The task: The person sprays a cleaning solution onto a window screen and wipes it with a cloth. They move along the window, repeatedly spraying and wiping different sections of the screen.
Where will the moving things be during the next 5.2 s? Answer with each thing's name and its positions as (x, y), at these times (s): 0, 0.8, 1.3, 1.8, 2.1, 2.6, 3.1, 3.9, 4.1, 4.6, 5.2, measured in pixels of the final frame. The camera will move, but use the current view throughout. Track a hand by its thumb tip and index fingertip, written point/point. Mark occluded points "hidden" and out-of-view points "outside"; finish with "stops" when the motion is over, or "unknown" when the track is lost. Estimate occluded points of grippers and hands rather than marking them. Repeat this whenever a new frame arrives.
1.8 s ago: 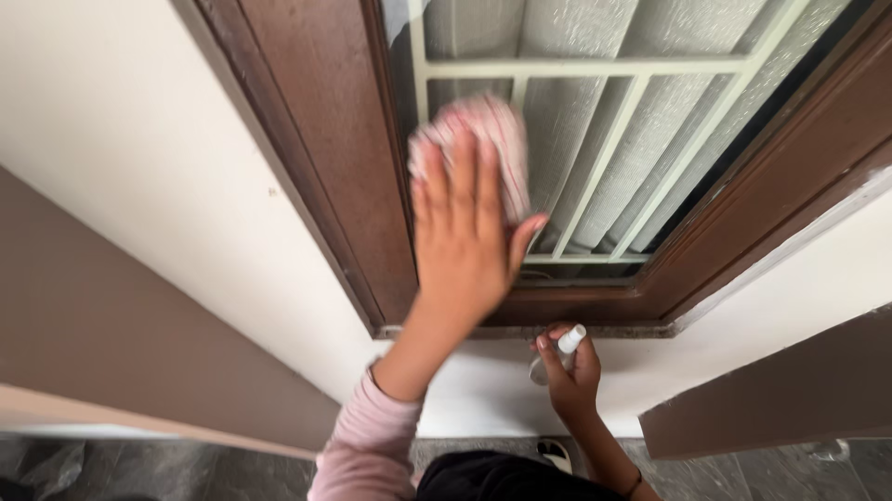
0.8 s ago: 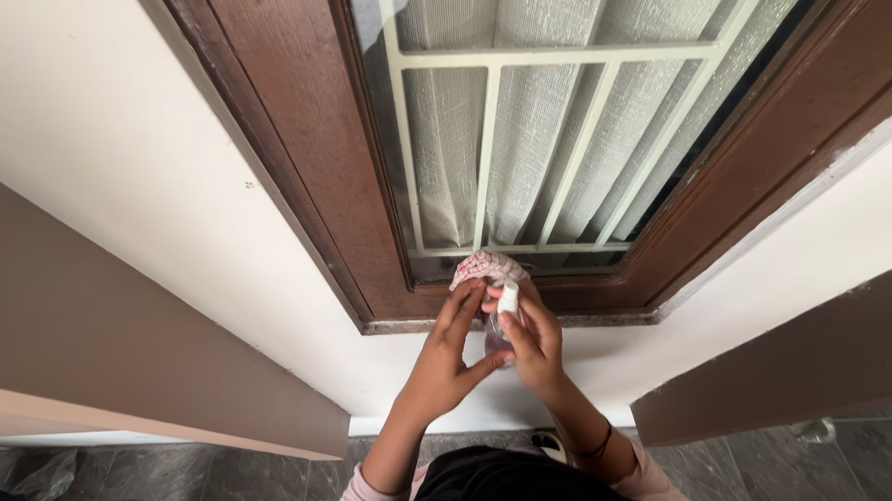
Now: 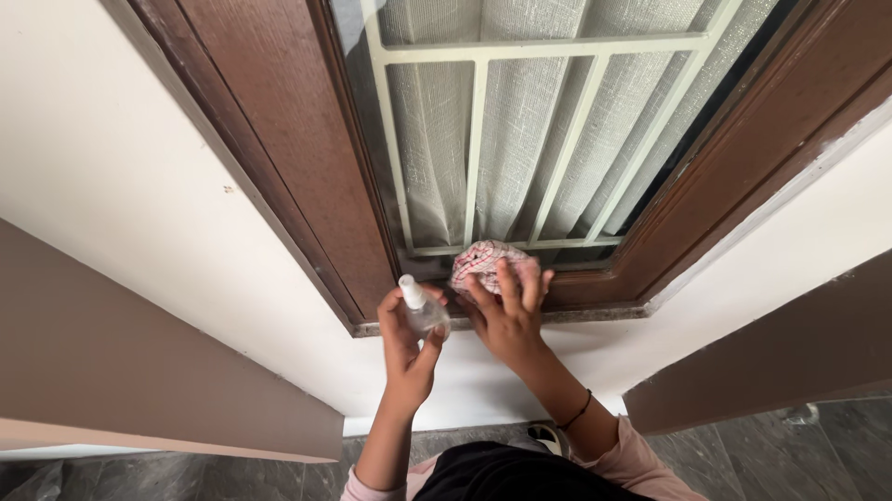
red and white checked cloth: (495, 271) (548, 236) (492, 247) (514, 165) (486, 233) (458, 99) (436, 219) (423, 264) (422, 174) (418, 239) (395, 111)
small clear spray bottle: (424, 310) (386, 312) (393, 316) (397, 308) (396, 312) (396, 312) (392, 315) (393, 316) (389, 320) (388, 325) (392, 317)
left hand: (444, 327)/(413, 288) (407, 314)/(388, 287) (415, 317)/(396, 292) (421, 314)/(404, 291) (420, 317)/(403, 294) (420, 316)/(402, 292) (416, 320)/(397, 292) (415, 323)/(399, 295) (414, 326)/(398, 297) (412, 330)/(398, 301) (416, 323)/(401, 297)
right hand: (463, 300)/(468, 278) (519, 253)/(546, 221) (477, 272)/(477, 241) (481, 210)/(508, 156) (467, 254)/(474, 217) (434, 150)/(439, 95) (428, 242)/(409, 213) (422, 283)/(406, 267) (429, 203)/(408, 186) (407, 270)/(383, 255) (404, 151)/(367, 122)

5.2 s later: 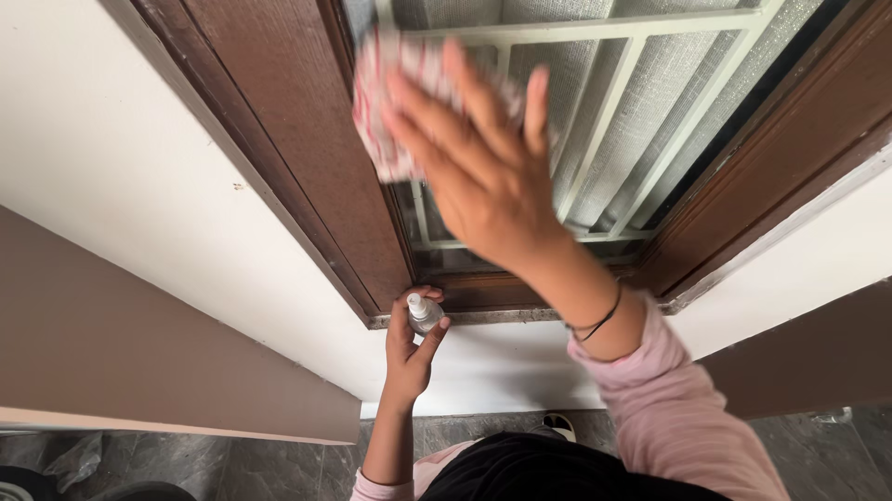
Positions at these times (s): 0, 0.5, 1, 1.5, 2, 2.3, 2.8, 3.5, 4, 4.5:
red and white checked cloth: (425, 104) (452, 272) (510, 187) (536, 247) (560, 272) (605, 249) (634, 240) (650, 251) stops
small clear spray bottle: (424, 315) (392, 323) (400, 317) (435, 321) (436, 322) (418, 324) (438, 329) (467, 318) (479, 296) (485, 333)
left hand: (448, 320)/(432, 294) (404, 323)/(388, 301) (414, 315)/(371, 287) (439, 333)/(386, 283) (440, 328)/(403, 282) (435, 328)/(378, 286) (446, 333)/(426, 285) (486, 323)/(459, 274) (507, 310)/(473, 253) (507, 339)/(482, 295)
right hand: (435, 145)/(397, 116) (453, 292)/(439, 281) (516, 205)/(490, 191) (532, 257)/(516, 244) (557, 284)/(538, 270) (610, 265)/(598, 239) (651, 274)/(637, 227) (668, 279)/(653, 239) stops

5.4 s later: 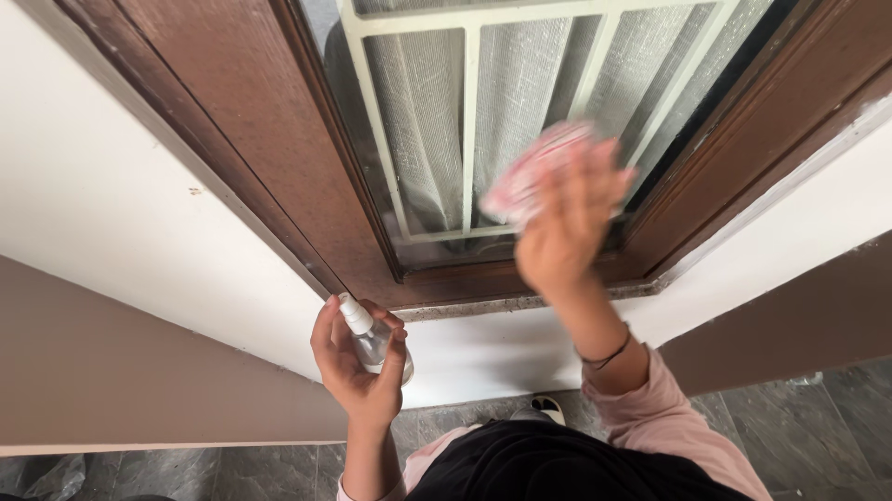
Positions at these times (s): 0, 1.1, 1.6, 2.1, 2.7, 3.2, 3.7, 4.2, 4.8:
red and white checked cloth: (541, 174) (553, 202) (582, 204) (609, 108) (459, 163) (601, 217) (602, 365) outside outside
small clear spray bottle: (374, 341) (382, 335) (402, 336) (391, 342) (401, 338) (421, 332) (510, 359) outside outside
left hand: (402, 330)/(337, 297) (404, 326)/(322, 289) (424, 326)/(336, 289) (414, 333)/(331, 291) (424, 331)/(345, 283) (438, 337)/(382, 280) (528, 374)/(507, 305) outside/(647, 487) outside
right hand: (541, 203)/(542, 165) (548, 228)/(572, 190) (578, 229)/(603, 189) (597, 150)/(623, 95) (478, 182)/(454, 150) (616, 241)/(628, 198) (638, 375)/(646, 337) outside outside

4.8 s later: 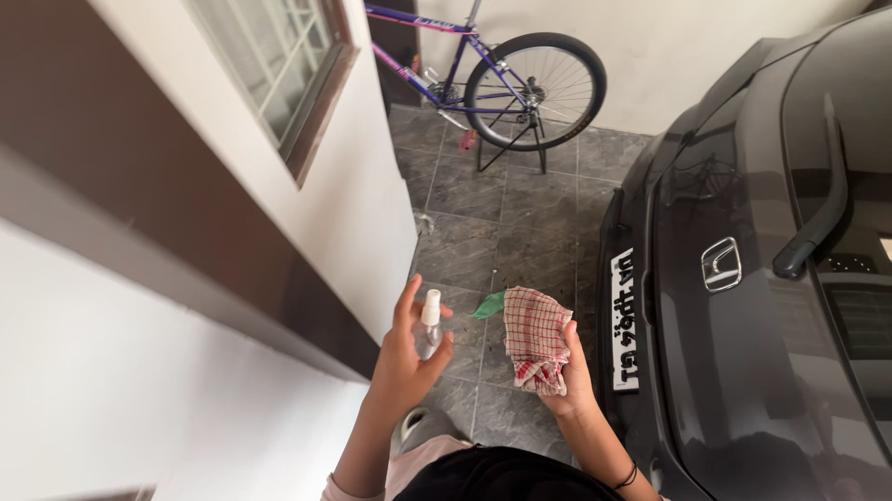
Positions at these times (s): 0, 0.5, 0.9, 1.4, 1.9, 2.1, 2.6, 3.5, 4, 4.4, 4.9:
red and white checked cloth: (537, 338) (508, 271) (435, 179) (242, 81) outside outside (222, 9) outside (216, 133) outside outside
small clear spray bottle: (429, 327) (406, 253) (314, 201) (193, 215) (141, 211) (142, 200) (189, 200) (237, 253) (237, 249) (242, 252) (247, 250)
left hand: (452, 338)/(416, 276) (430, 272)/(395, 214) (341, 203)/(294, 155) (219, 206)/(157, 181) (174, 197)/(84, 197) (169, 182)/(86, 188) (203, 180)/(141, 190) (249, 237)/(193, 255) (250, 231)/(193, 246) (254, 239)/(198, 251) (258, 234)/(199, 242)
right hand: (576, 323)/(535, 313) (540, 257)/(508, 250) (459, 155)/(436, 158) (246, 57)/(240, 50) outside outside (240, 40)/(211, 4) (180, 3)/outside (226, 137)/(203, 154) (154, 17)/outside outside

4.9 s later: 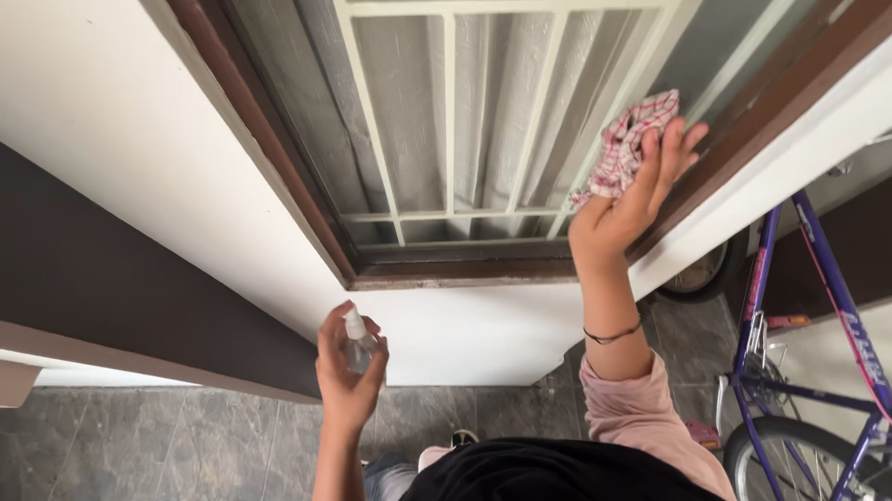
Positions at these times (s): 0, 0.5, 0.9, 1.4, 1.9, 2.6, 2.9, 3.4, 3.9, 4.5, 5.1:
red and white checked cloth: (629, 147) (478, 225) (432, 172) (393, 151) (395, 188) (385, 200) (348, 202) (426, 120) (550, 152) (641, 187) (614, 227)
small clear spray bottle: (360, 342) (352, 349) (363, 349) (357, 357) (358, 344) (361, 340) (378, 344) (376, 342) (375, 347) (390, 345) (410, 345)
left hand: (382, 341)/(351, 300) (376, 348)/(346, 310) (388, 351)/(360, 310) (382, 361)/(355, 318) (385, 346)/(358, 304) (385, 344)/(361, 300) (399, 352)/(380, 305) (398, 351)/(376, 305) (398, 355)/(377, 308) (414, 353)/(396, 306) (432, 356)/(418, 309)
right hand: (612, 173)/(643, 135) (489, 221)/(471, 204) (438, 178)/(419, 166) (411, 166)/(377, 148) (421, 191)/(374, 183) (406, 206)/(367, 198) (365, 210)/(327, 195) (450, 145)/(419, 123) (535, 157)/(538, 139) (630, 217)/(668, 169) (619, 247)/(641, 201)

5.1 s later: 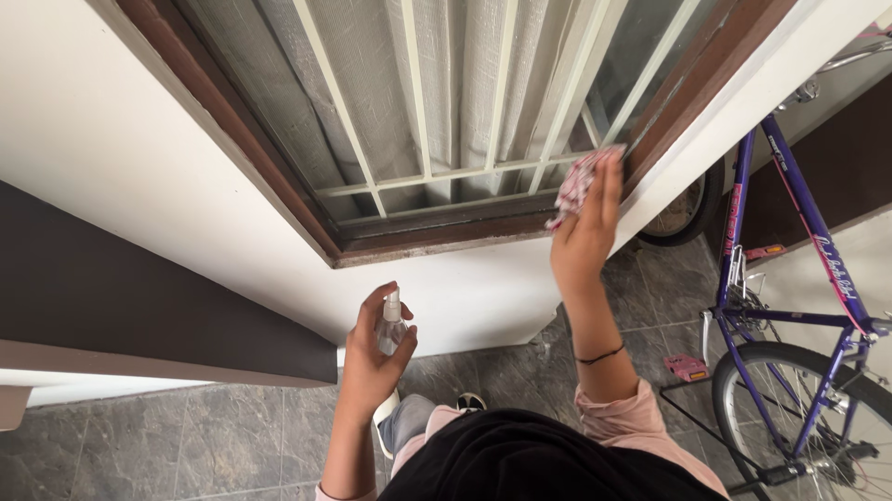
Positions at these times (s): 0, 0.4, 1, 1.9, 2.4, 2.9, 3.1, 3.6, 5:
red and white checked cloth: (583, 185) (599, 141) (458, 204) (488, 187) (524, 189) (393, 221) (367, 250) (400, 197) (370, 262)
small clear spray bottle: (392, 324) (396, 331) (382, 326) (320, 342) (295, 355) (302, 377) (307, 381) (306, 377) (285, 392)
left hand: (415, 333)/(396, 288) (418, 338)/(400, 292) (405, 334)/(384, 289) (345, 340)/(307, 305) (320, 349)/(279, 315) (325, 371)/(283, 342) (330, 377)/(289, 347) (330, 372)/(288, 341) (310, 383)/(265, 355)
right hand: (590, 205)/(606, 156) (601, 172)/(626, 113) (468, 208)/(454, 187) (480, 196)/(481, 171) (523, 195)/(539, 162) (400, 219)/(377, 210) (382, 254)/(346, 253) (400, 199)/(380, 191) (377, 268)/(338, 263)

